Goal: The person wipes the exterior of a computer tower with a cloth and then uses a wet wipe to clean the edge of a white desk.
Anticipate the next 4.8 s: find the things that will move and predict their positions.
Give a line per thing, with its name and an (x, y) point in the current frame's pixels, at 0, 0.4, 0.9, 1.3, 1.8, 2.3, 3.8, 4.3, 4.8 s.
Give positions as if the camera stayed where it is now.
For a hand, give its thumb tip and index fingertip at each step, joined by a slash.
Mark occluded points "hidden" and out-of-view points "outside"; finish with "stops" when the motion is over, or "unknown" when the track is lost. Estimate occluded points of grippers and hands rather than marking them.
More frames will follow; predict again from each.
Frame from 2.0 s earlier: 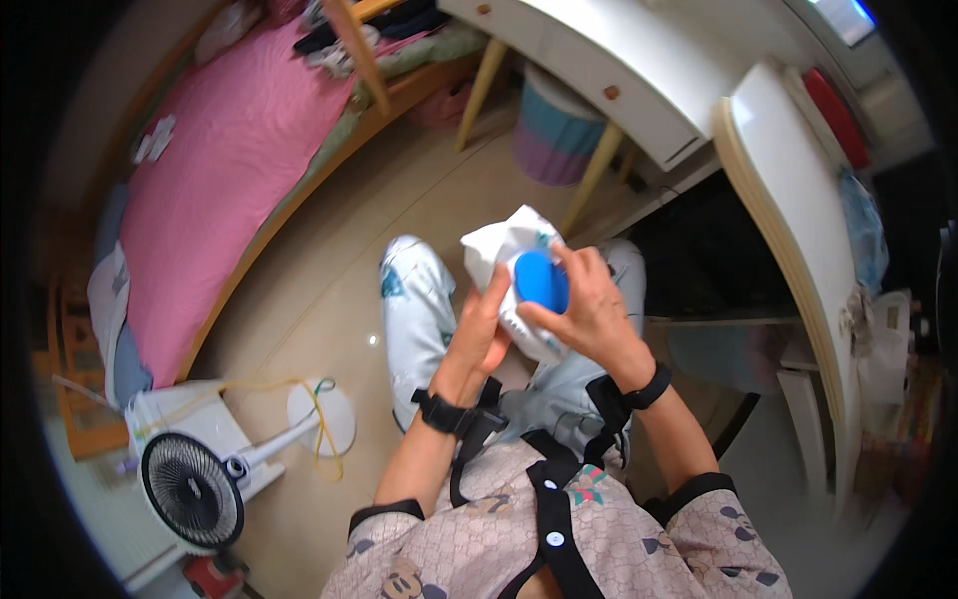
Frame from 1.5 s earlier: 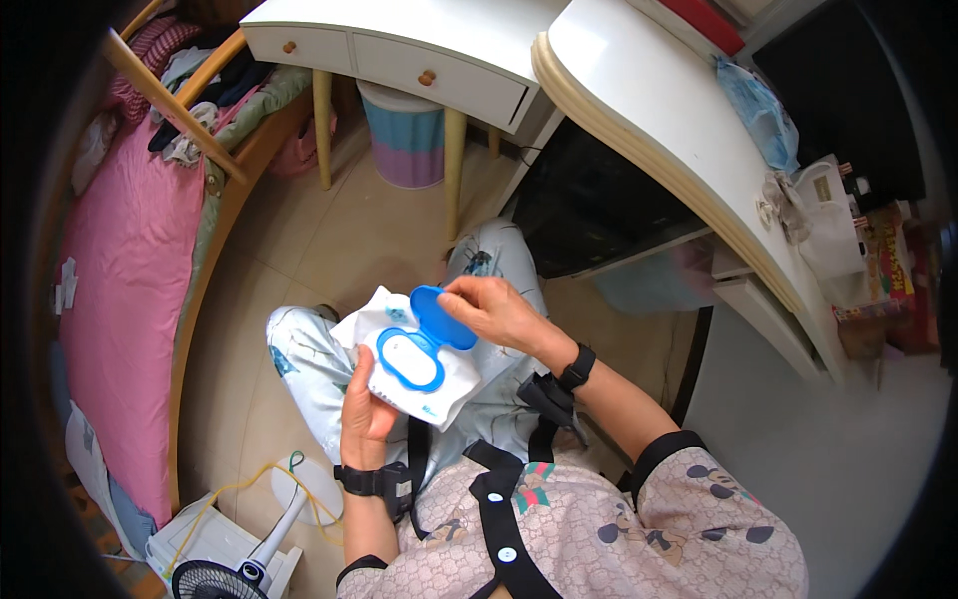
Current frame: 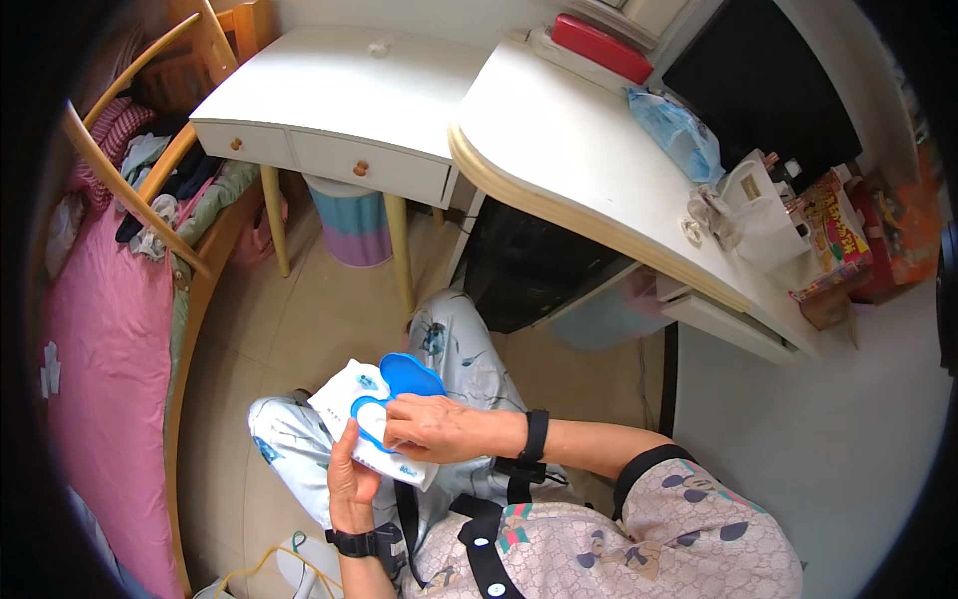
white wet wipes pack with blue lid: (371, 424) (381, 426) (389, 431) (386, 429) (387, 431) (391, 425) (374, 427) stops
left hand: (355, 422)/(362, 403) (386, 437)/(368, 403) (397, 442)/(384, 410) (398, 441)/(383, 406) (394, 439)/(384, 409) (399, 433)/(371, 395) (380, 436)/(357, 407) stops
right hand: (404, 447)/(399, 441) (398, 432)/(395, 423) (409, 436)/(409, 429) (406, 437)/(407, 426) (410, 430)/(416, 422) (405, 424)/(412, 418) (400, 429)/(409, 420) (413, 417)/(419, 417) (405, 433)/(401, 424)

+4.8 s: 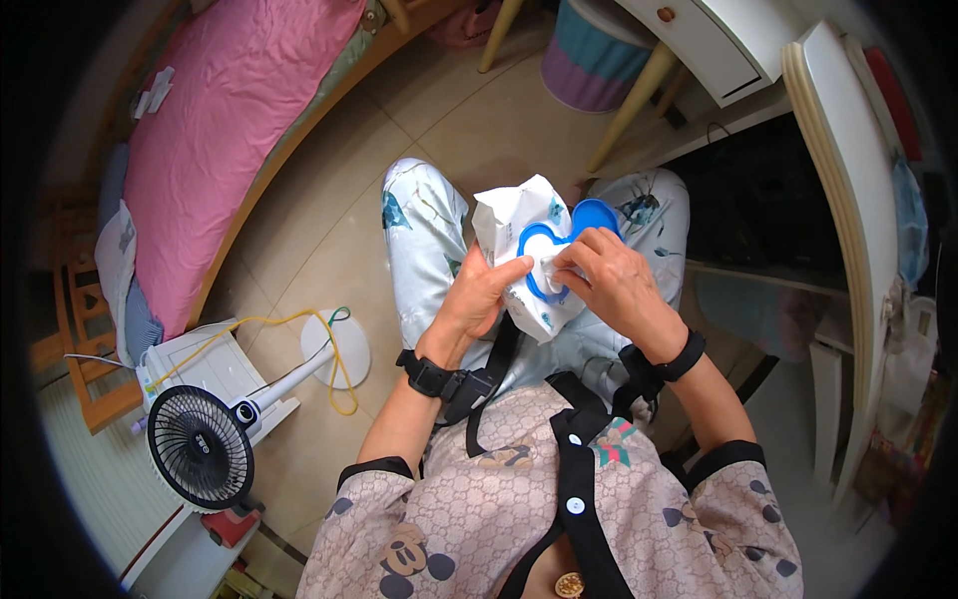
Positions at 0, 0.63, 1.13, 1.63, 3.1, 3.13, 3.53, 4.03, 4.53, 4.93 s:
white wet wipes pack with blue lid: (533, 256) (533, 254) (534, 257) (532, 261) (557, 212) (566, 204) (798, 149) (892, 142) stops
white wet wipe: (549, 270) (549, 267) (559, 255) (637, 284) (667, 298) (669, 313) (837, 343) (734, 246) (744, 275) (648, 231)
left hand: (531, 261)/(521, 222) (530, 257)/(522, 220) (530, 261)/(523, 225) (520, 262)/(517, 227) (578, 210)/(573, 162) (587, 202)/(582, 156) (732, 186)/(730, 169) (715, 265)/(716, 245) (699, 191)/(691, 222) (620, 165)/(631, 187)
right hand: (566, 279)/(570, 268) (567, 273)/(576, 265) (597, 274)/(606, 271) (659, 234)/(666, 238) (646, 311)/(662, 225) (656, 310)/(664, 227) (909, 277)/(875, 227) (746, 266)/(759, 211) (814, 305)/(811, 304) (878, 308)/(888, 306)

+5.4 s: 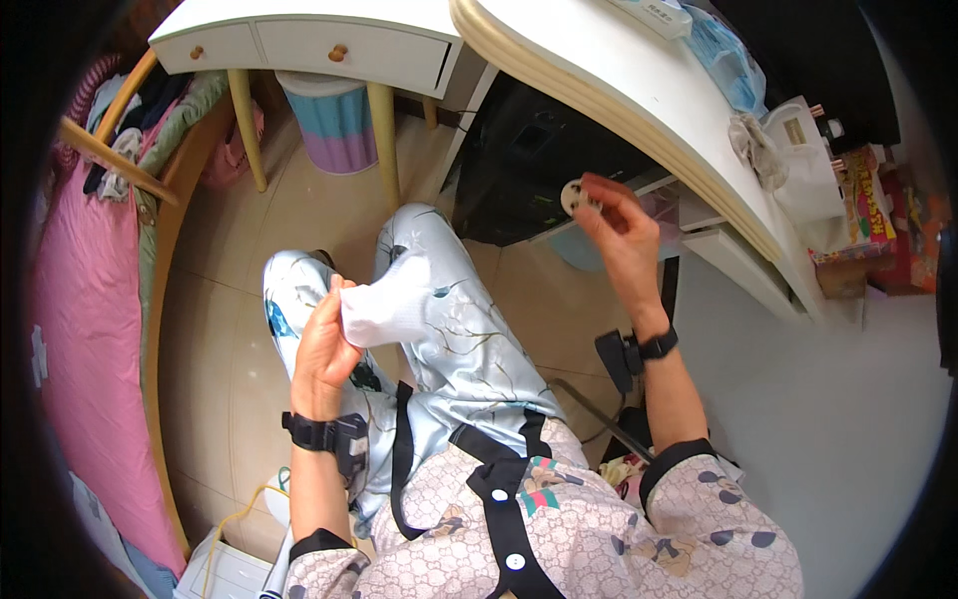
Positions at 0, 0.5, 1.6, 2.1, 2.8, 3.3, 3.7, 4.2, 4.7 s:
white wet wipe: (386, 305) (380, 306) (469, 305) (588, 246) (640, 138) (752, 232) (778, 253) (705, 171) (612, 94)
left hand: (333, 280)/(345, 287) (326, 287)/(340, 293) (426, 265)/(419, 263) (395, 261)/(399, 273) (352, 259)/(368, 262) (353, 260)/(368, 264) (353, 258)/(367, 261) (344, 258)/(359, 259) (346, 263)/(360, 263)
right hand: (586, 211)/(595, 185) (607, 124)/(623, 109) (479, 274)/(485, 288) (616, 246)/(615, 234) (643, 174)/(642, 146) (747, 255)/(748, 242) (771, 274)/(770, 264) (702, 213)/(701, 190) (605, 143)/(592, 109)

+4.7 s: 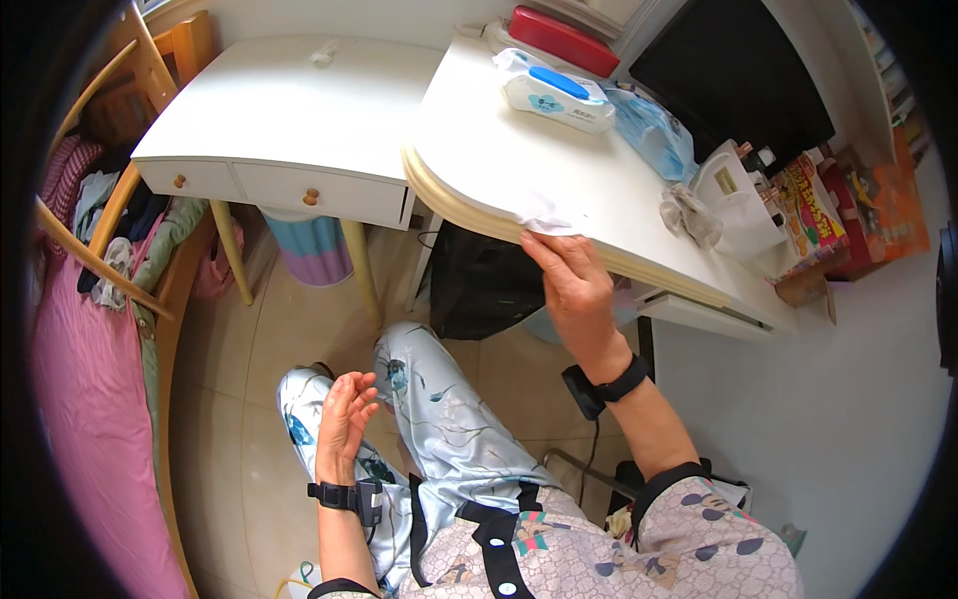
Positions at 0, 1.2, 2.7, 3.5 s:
white wet wipe: (545, 217) (514, 219) (571, 235) (661, 273)
right hand: (545, 260)/(529, 237) (544, 260)/(516, 235) (594, 286)/(573, 253) (667, 299)/(660, 277)

